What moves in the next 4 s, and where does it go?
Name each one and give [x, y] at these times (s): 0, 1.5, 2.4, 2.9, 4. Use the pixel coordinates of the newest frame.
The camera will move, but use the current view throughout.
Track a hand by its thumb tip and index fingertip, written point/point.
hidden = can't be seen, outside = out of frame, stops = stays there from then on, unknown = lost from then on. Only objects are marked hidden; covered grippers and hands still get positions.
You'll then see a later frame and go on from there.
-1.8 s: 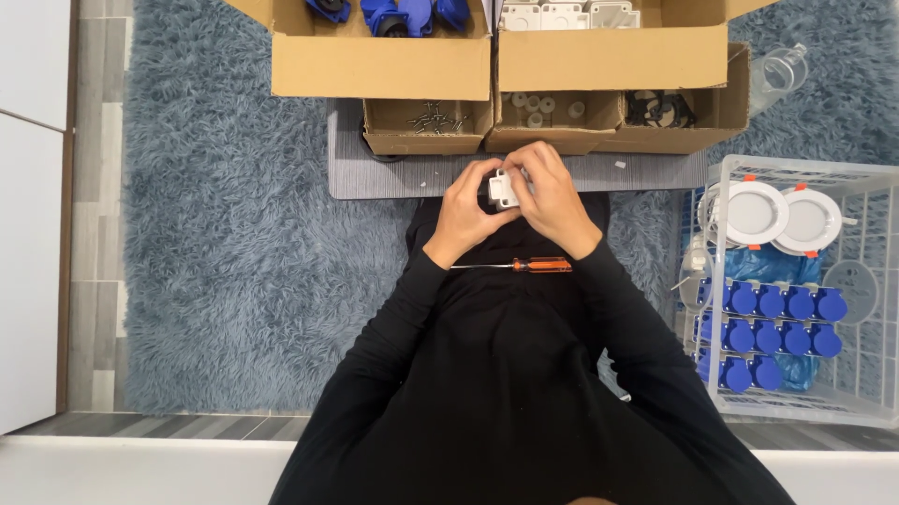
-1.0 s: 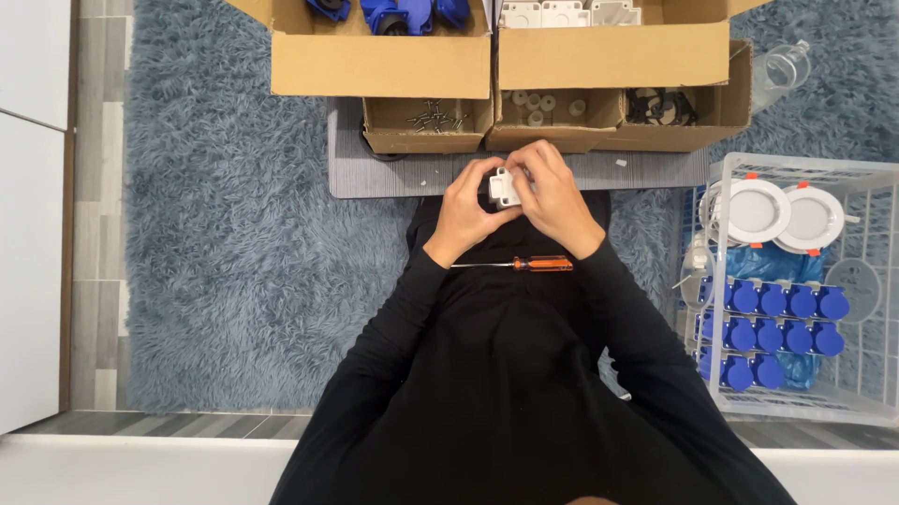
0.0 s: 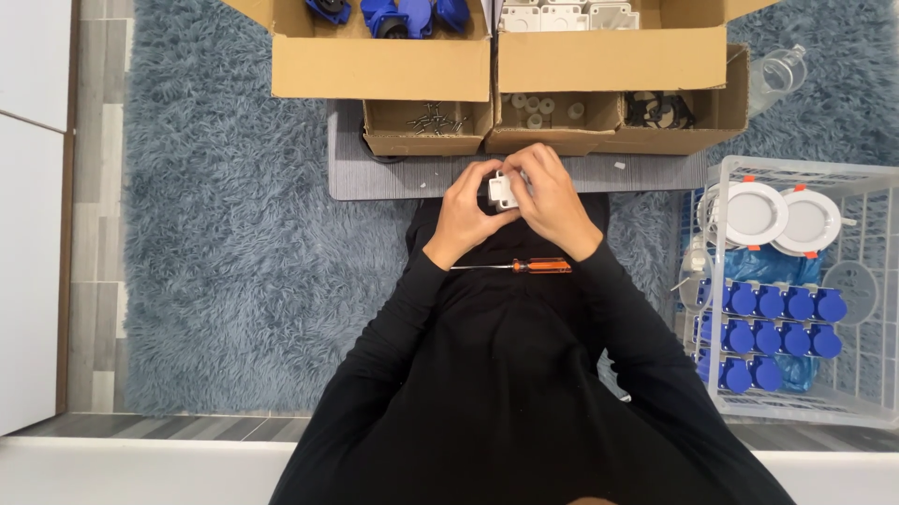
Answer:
white plastic junction box: [504, 191] [508, 195] [486, 195] [500, 193] [497, 198]
left hand: [524, 211]/[501, 165] [528, 211]/[516, 164] [450, 174]/[489, 161] [489, 215]/[495, 167] [517, 233]/[494, 155]
right hand: [512, 170]/[504, 170] [527, 172]/[520, 169] [538, 180]/[528, 177] [539, 181]/[531, 177] [541, 194]/[534, 172]

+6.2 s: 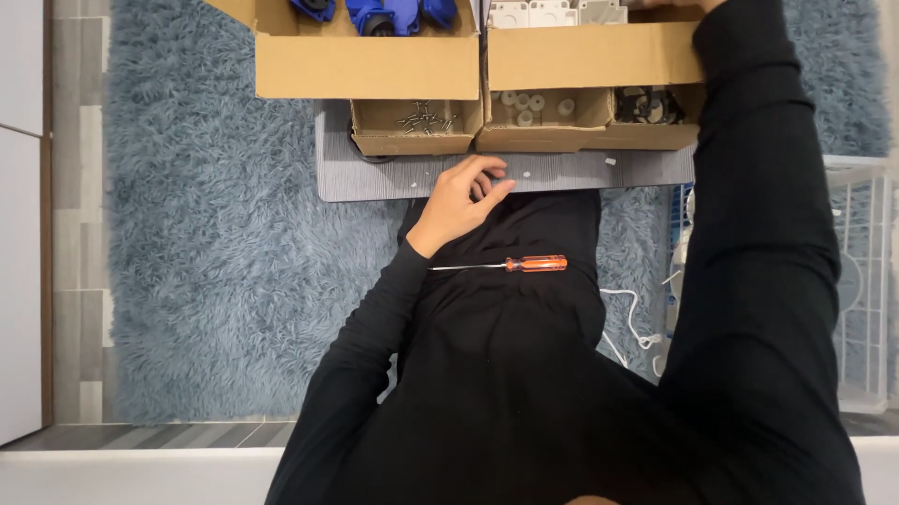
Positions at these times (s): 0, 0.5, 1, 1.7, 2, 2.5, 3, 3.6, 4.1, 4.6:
white socket box with blue cap: [759, 373] [759, 373] [759, 373] [765, 385] [820, 333] [556, 211] [509, 203] [526, 203] [530, 206] [532, 209]
left hand: [510, 184]/[504, 165] [512, 186]/[510, 168] [469, 128]/[470, 109] [513, 208]/[515, 194] [506, 213]/[507, 200] [532, 250]/[528, 187] [500, 229]/[490, 191] [517, 222]/[517, 185] [515, 199]/[516, 181] [510, 200]/[523, 183]

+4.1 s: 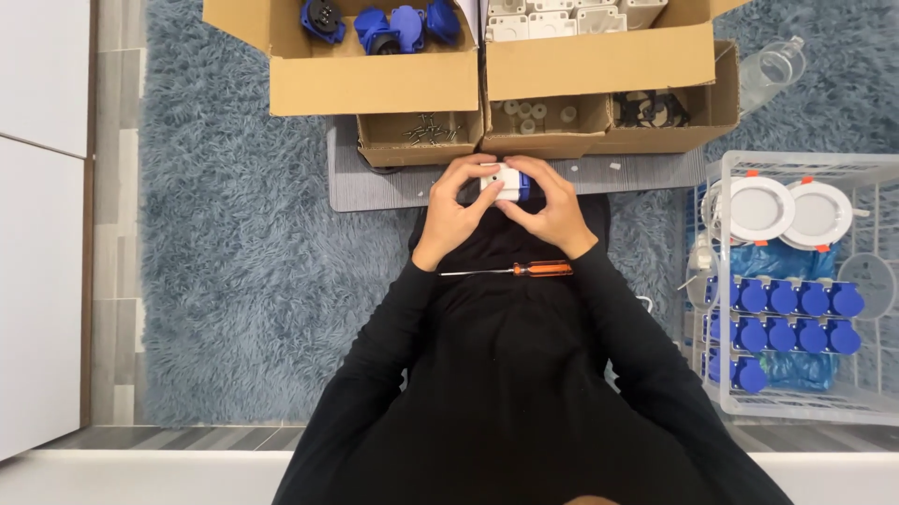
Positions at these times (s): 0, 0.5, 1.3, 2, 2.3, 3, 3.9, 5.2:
orange-handled screwdriver: [521, 269] [521, 269] [521, 269] [521, 269] [521, 269] [521, 269] [585, 246] [627, 221]
left hand: [501, 185]/[500, 167] [494, 187]/[506, 168] [504, 185]/[495, 173] [500, 186]/[506, 168] [525, 172]/[524, 159] [526, 203]/[521, 175] stops
right hand: [496, 202]/[508, 162] [498, 202]/[510, 166] [497, 204]/[508, 167] [498, 203]/[510, 167] [495, 203]/[511, 173] [502, 209]/[513, 164] [613, 251]/[611, 238] [669, 213]/[657, 213]

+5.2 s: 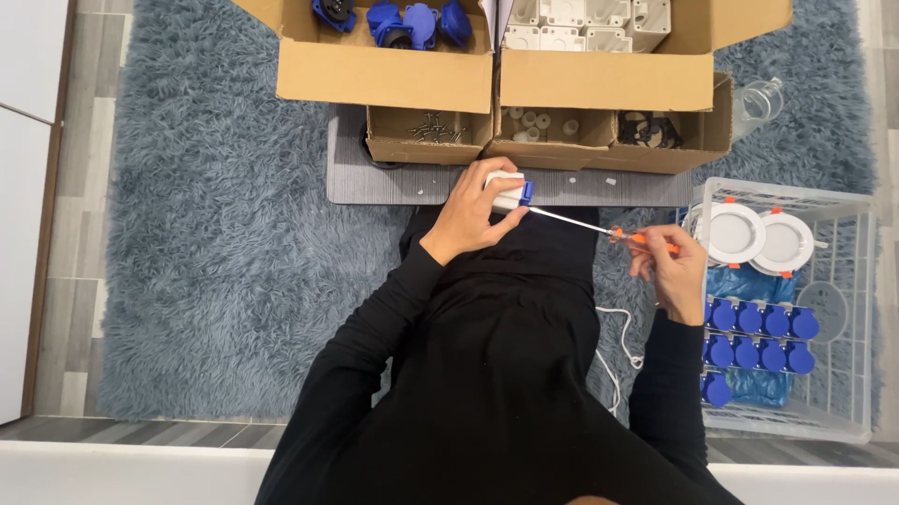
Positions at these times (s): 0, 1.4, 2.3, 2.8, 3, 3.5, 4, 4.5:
right hand: [655, 230]/[643, 230] [651, 238]/[643, 225] [637, 243]/[648, 226] [645, 238]/[654, 224] [654, 227]/[636, 222] [653, 229]/[638, 224] [643, 240]/[644, 222] [640, 244]/[650, 231]

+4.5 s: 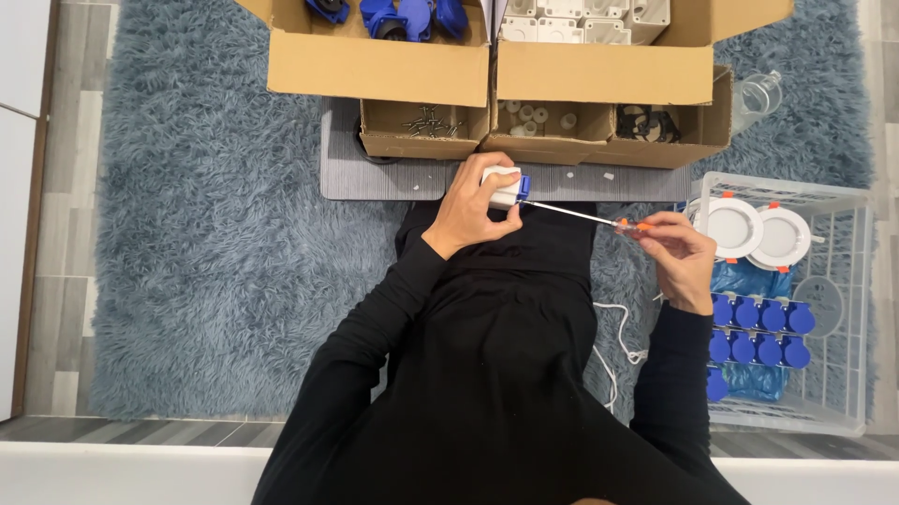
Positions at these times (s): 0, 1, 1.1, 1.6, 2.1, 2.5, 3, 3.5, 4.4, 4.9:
orange-handled screwdriver: [620, 224] [618, 228] [618, 227] [622, 228] [627, 230] [648, 228] [645, 227] [625, 215] [610, 221] [611, 221]
left hand: [515, 203]/[519, 175] [518, 202]/[520, 176] [518, 201]/[519, 175] [525, 200]/[524, 173] [513, 188]/[517, 185] [433, 132]/[431, 133] [432, 127]/[416, 121] [512, 205]/[523, 162] [520, 205]/[515, 193] [516, 199]/[513, 192]
right hand: [639, 239]/[650, 226] [643, 230]/[640, 221] [639, 236]/[643, 225] [637, 245]/[649, 234] [642, 246]/[651, 237] [664, 249]/[678, 238] [660, 251]/[676, 234] [674, 225]/[670, 215] [655, 223]/[651, 217] [657, 221]/[653, 215]

